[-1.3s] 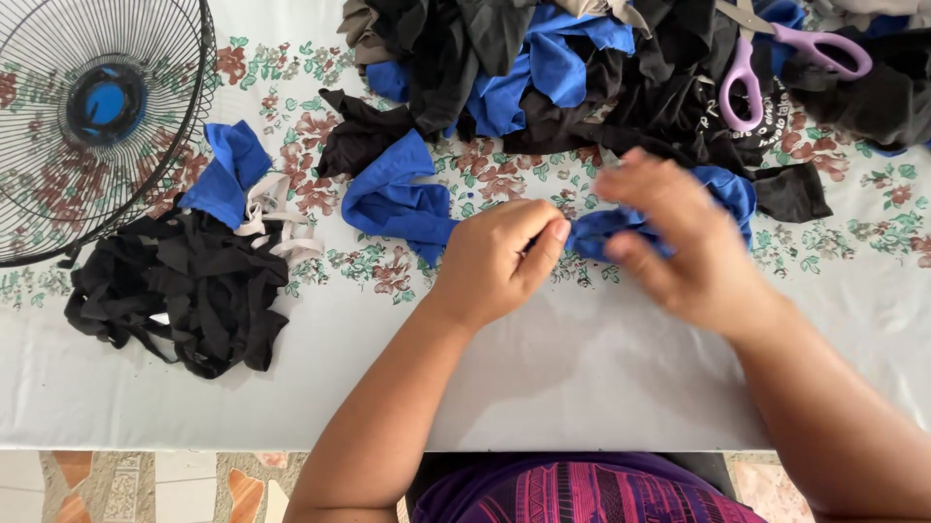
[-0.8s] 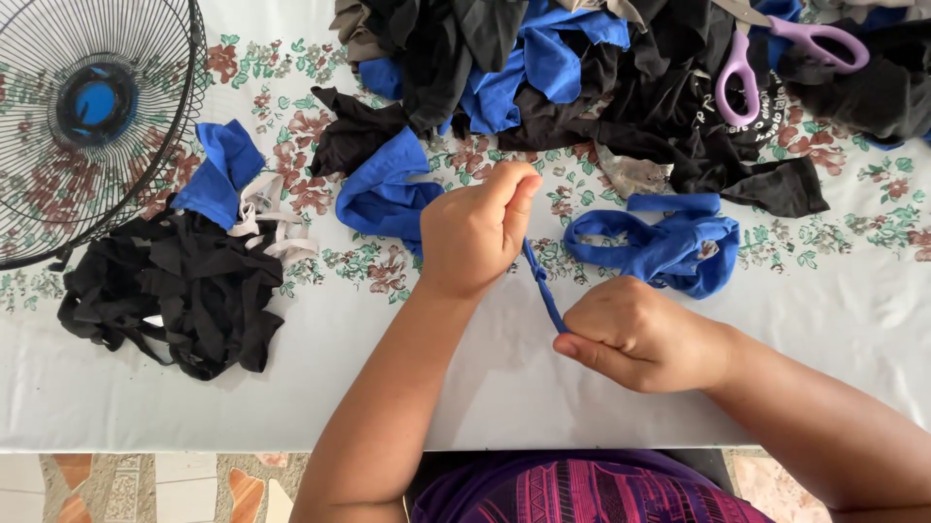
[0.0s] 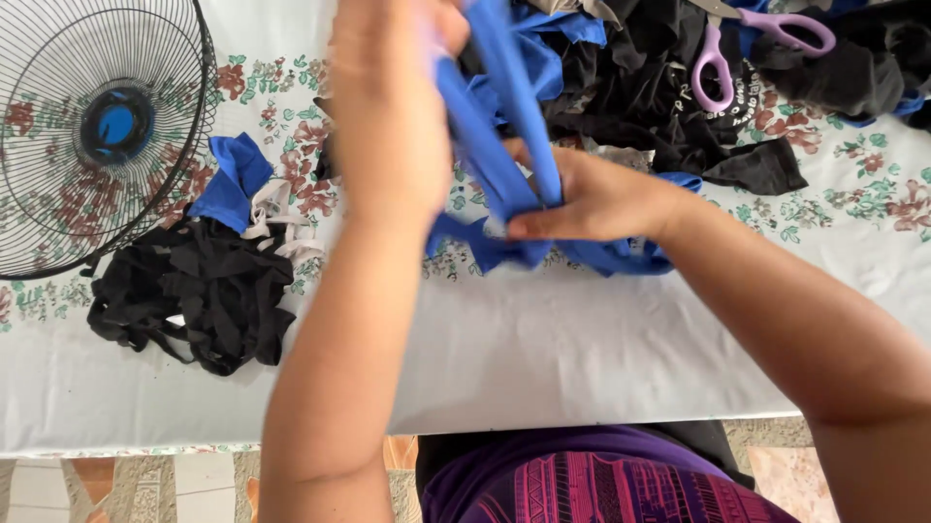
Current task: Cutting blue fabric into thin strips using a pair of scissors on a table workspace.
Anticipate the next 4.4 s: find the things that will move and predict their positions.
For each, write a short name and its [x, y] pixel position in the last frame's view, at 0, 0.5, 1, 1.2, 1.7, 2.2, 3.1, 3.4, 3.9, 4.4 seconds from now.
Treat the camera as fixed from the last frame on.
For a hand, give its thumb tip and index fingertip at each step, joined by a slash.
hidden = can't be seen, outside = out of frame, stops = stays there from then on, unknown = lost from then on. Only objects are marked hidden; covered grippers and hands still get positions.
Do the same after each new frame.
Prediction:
long blue fabric strip: [502, 174] [423, 93] [342, 254] [358, 237] [430, 222] [552, 199] [559, 187] [530, 195] [534, 197] [532, 214]
purple-handled scissors: [739, 32] [739, 32] [739, 32] [739, 32] [739, 32] [739, 32] [739, 32] [740, 46] [818, 74] [615, 110]
small blue fabric scrap: hidden [651, 247] [651, 247] [680, 231] [789, 216] stops
right hand: [519, 233]/[492, 158] [640, 51]/[611, 58] [443, 287]/[425, 229] [602, 243]/[597, 240] [617, 176]/[619, 133] [843, 85]/[811, 123] [731, 100]/[721, 82] [788, 59]/[793, 38] [885, 63]/[790, 100] [575, 212]/[569, 170]

